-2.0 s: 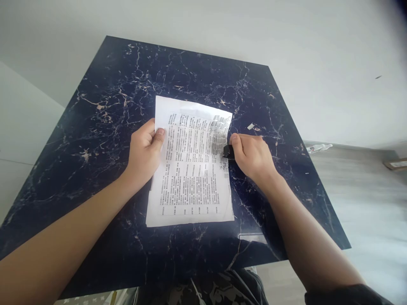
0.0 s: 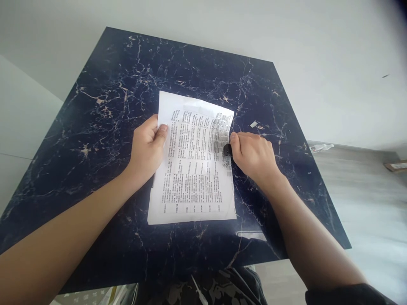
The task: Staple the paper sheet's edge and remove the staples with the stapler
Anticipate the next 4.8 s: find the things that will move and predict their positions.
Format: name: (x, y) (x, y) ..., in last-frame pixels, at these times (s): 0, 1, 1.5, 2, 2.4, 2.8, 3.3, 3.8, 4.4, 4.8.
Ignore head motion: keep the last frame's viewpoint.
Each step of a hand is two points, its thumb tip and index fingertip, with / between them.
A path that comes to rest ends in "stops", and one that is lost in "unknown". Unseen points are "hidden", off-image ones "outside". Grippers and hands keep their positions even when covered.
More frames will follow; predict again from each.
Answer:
printed paper sheets: (193, 160) (200, 174) (196, 174) (211, 185) (270, 192) (272, 190) (232, 179) (138, 167) (162, 171) (200, 169)
black and orange stapler: (228, 150) (252, 139) (185, 174) (200, 179) (262, 187) (274, 190) (234, 178) (138, 162) (162, 167) (201, 164)
left hand: (170, 125)/(174, 128) (168, 138)/(171, 131) (161, 137)/(167, 123) (157, 133)/(166, 124) (161, 131)/(165, 124) (159, 121)/(165, 126) (116, 99)/(131, 105) unknown
right hand: (233, 135)/(237, 153) (271, 122)/(261, 141) (187, 152)/(195, 172) (188, 188)/(207, 181) (264, 193)/(259, 185) (283, 145)/(267, 136) (207, 142)/(206, 114) (106, 130)/(111, 98) (144, 153)/(130, 139) (185, 146)/(171, 136)

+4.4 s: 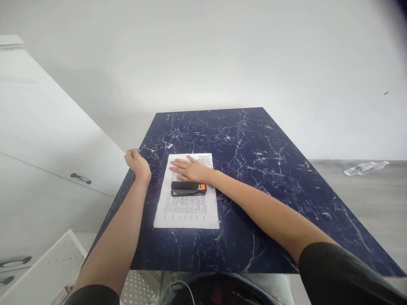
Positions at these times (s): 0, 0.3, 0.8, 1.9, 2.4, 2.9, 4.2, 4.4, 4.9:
printed paper sheets: (189, 190) (215, 187) (218, 185) (218, 181) stops
black and orange stapler: (188, 188) (216, 184) (219, 183) (221, 179) (220, 179) (220, 179) (221, 179) stops
left hand: (133, 152)/(140, 152) (151, 151)/(158, 153) (203, 172)/(209, 168) (196, 158)/(203, 157) (191, 153)/(201, 158) (192, 154)/(201, 158) (193, 155)/(202, 159) (194, 156)/(201, 158) (206, 167)/(208, 162)
right hand: (177, 178)/(169, 170) (203, 172)/(193, 166) (232, 188)/(224, 175) (236, 173)/(229, 172) (235, 178)/(226, 174) (235, 179)/(226, 174) (228, 182)/(224, 175) (227, 184)/(224, 178) (236, 187)/(219, 186)

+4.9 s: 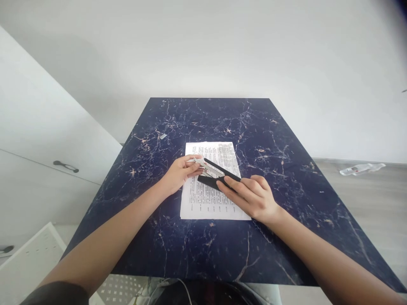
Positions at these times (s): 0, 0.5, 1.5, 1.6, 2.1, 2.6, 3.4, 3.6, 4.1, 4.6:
black and orange stapler: (219, 176) (224, 169) (218, 178) stops
long staple strip: (198, 161) (181, 150) (214, 186) (214, 186) (216, 186) (217, 187) (238, 168) (239, 168) (252, 155) (254, 146)
left hand: (201, 163)/(203, 157) (181, 149)/(181, 147) (216, 195)/(219, 183) (216, 194)/(219, 183) (218, 192)/(222, 182) (216, 192)/(221, 183) (197, 164)/(197, 163) (169, 144)/(170, 145) (165, 148)/(163, 141) (166, 148)/(167, 142)
right hand: (233, 189)/(215, 188) (231, 174)/(233, 169) (218, 191)/(218, 182) (216, 194)/(216, 184) (223, 189)/(220, 185) (225, 189)/(221, 187) (243, 173)/(244, 171) (248, 170)/(249, 174) (258, 156)/(259, 159) (266, 153)/(262, 151)

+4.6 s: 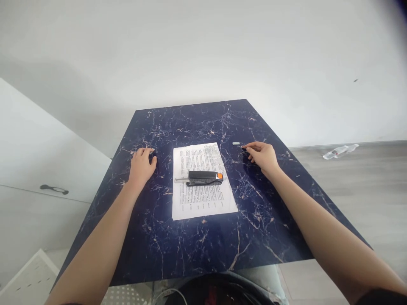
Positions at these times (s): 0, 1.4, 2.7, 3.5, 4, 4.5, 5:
left hand: (155, 157)/(155, 151) (173, 161)/(174, 156) (185, 184)/(189, 184) (186, 183)/(189, 184) (186, 181)/(187, 183) (185, 183)/(188, 182) (177, 179)/(185, 176)
right hand: (246, 149)/(244, 148) (237, 154)/(235, 155) (236, 157)/(233, 157) (236, 157)/(233, 157) (236, 156)/(233, 157) (235, 156)/(233, 157) (214, 184)/(207, 173)

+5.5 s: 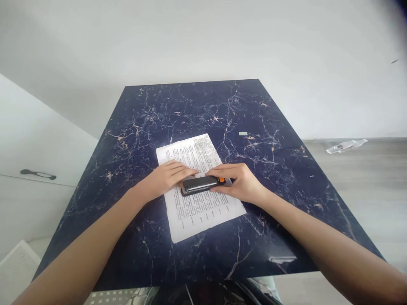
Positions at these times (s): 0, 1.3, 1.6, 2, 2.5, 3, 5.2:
printed paper sheets: (196, 186) (188, 204) (191, 204) (193, 202) (192, 203) (191, 206) hidden
black and orange stapler: (203, 184) (235, 154) (235, 154) (230, 161) (222, 164) (221, 165) (217, 166)
left hand: (186, 180)/(198, 175) (169, 153)/(172, 148) (173, 154)/(175, 149) (176, 157)/(182, 154) stops
right hand: (212, 189)/(203, 179) (238, 159)/(235, 149) (237, 160)/(234, 150) (231, 165)/(228, 157) (224, 169)/(219, 161) (223, 170)/(216, 160) (226, 169)/(202, 165)

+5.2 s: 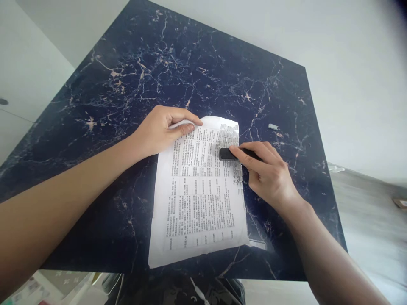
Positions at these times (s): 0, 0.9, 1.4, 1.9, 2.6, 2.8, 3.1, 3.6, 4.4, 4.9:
printed paper sheets: hidden (204, 192) (205, 192) (204, 193) (206, 197) (219, 201) (276, 201) (273, 200) (143, 165) (171, 175)
black and orange stapler: (238, 154) (255, 147) (258, 146) (279, 140) (200, 181) (211, 182) (269, 186) (273, 188) (140, 150) (173, 162)
right hand: (250, 162)/(228, 149) (266, 154)/(258, 133) (268, 153)/(261, 132) (291, 150)/(299, 123) (213, 194)/(201, 170) (226, 197)/(218, 169) (277, 202)/(275, 173) (267, 151)/(266, 126) (126, 109)/(125, 84) (161, 133)/(146, 117)

